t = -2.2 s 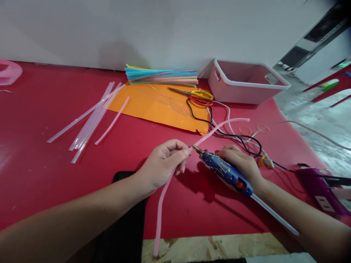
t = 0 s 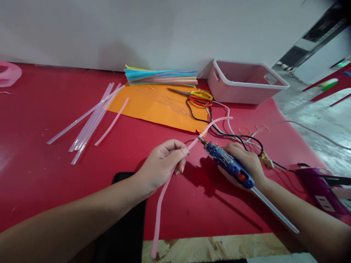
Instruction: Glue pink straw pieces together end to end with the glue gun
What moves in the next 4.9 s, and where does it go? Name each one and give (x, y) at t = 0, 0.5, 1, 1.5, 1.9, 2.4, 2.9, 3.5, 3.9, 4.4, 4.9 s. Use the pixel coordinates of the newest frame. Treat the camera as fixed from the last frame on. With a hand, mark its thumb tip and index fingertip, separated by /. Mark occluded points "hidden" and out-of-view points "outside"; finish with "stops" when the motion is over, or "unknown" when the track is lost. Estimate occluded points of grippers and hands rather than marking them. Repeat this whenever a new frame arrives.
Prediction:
blue hot glue gun: (230, 165) (232, 162) (237, 165) (226, 175) (225, 174) (225, 174) (229, 176) (230, 177) (234, 177) (233, 179) (231, 177)
right hand: (217, 163)/(216, 158) (220, 161)/(219, 157) (221, 160)/(223, 158) (214, 170)/(213, 166) (213, 169)/(212, 165) (214, 169)/(213, 165) (216, 173)/(214, 166) (218, 177)/(217, 169) (220, 173)/(220, 168) (220, 172)/(220, 169) (217, 171)/(219, 167)

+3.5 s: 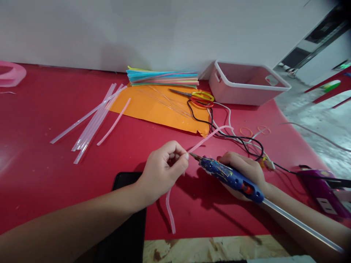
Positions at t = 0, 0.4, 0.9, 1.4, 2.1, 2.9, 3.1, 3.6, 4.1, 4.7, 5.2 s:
left hand: (188, 156)/(183, 163) (187, 154)/(184, 160) (192, 156)/(188, 163) (191, 155)/(185, 163) (191, 156)/(186, 163) (191, 155)/(187, 161) (192, 154)/(187, 160) (196, 155)/(192, 158) stops
right hand: (219, 178)/(218, 170) (221, 174)/(221, 169) (221, 173)/(221, 170) (218, 172)/(220, 167) (217, 174)/(217, 170) (219, 169)/(218, 169) (218, 171)/(218, 168) (219, 170)/(219, 167) stops

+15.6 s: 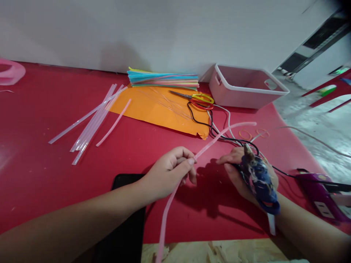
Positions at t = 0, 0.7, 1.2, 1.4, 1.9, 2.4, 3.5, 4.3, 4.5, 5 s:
blue hot glue gun: hidden (255, 196) (245, 188) (239, 179) (237, 181) (238, 181) (240, 178) (241, 176) (241, 174) (244, 175)
long bent pink straw: (192, 161) (202, 179) (193, 162) (192, 162) (194, 163) (193, 163) (193, 163) (193, 163) (193, 162) (190, 157)
left hand: (197, 160)/(192, 164) (207, 182)/(202, 181) (199, 162)/(191, 167) (200, 160)/(191, 167) (201, 163)/(194, 168) (200, 163)/(192, 167) (200, 162)/(199, 162) (200, 161)/(197, 162) (199, 161)/(196, 163) (197, 156)/(192, 157)

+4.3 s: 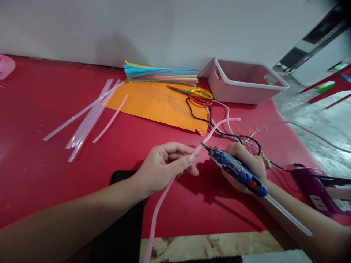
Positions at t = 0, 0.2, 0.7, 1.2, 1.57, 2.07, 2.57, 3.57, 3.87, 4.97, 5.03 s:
blue hot glue gun: (239, 171) (239, 169) (242, 170) (231, 174) (232, 174) (234, 173) (235, 172) (236, 170) (237, 165) (201, 161) (201, 161)
long bent pink straw: (191, 159) (191, 158) (188, 153) (189, 156) (190, 156) (190, 157) (190, 157) (191, 159) (190, 156) (197, 175) (198, 176)
left hand: (198, 157)/(195, 158) (197, 157)/(194, 158) (195, 151)/(190, 153) (198, 155)/(194, 157) (197, 155)/(194, 156) (197, 156)/(197, 153) (197, 157)/(197, 153) (198, 157)/(200, 154) (197, 154)/(197, 151) (200, 177)/(193, 179) (199, 179)/(193, 181)
right hand: (220, 163)/(224, 162) (219, 163)/(227, 163) (220, 161)/(225, 160) (217, 165)/(216, 161) (217, 165)/(216, 162) (221, 163)/(218, 160) (219, 160)/(219, 160) (220, 162)/(221, 159) (221, 159)/(226, 156) (227, 171)/(225, 171) (218, 173)/(218, 169)

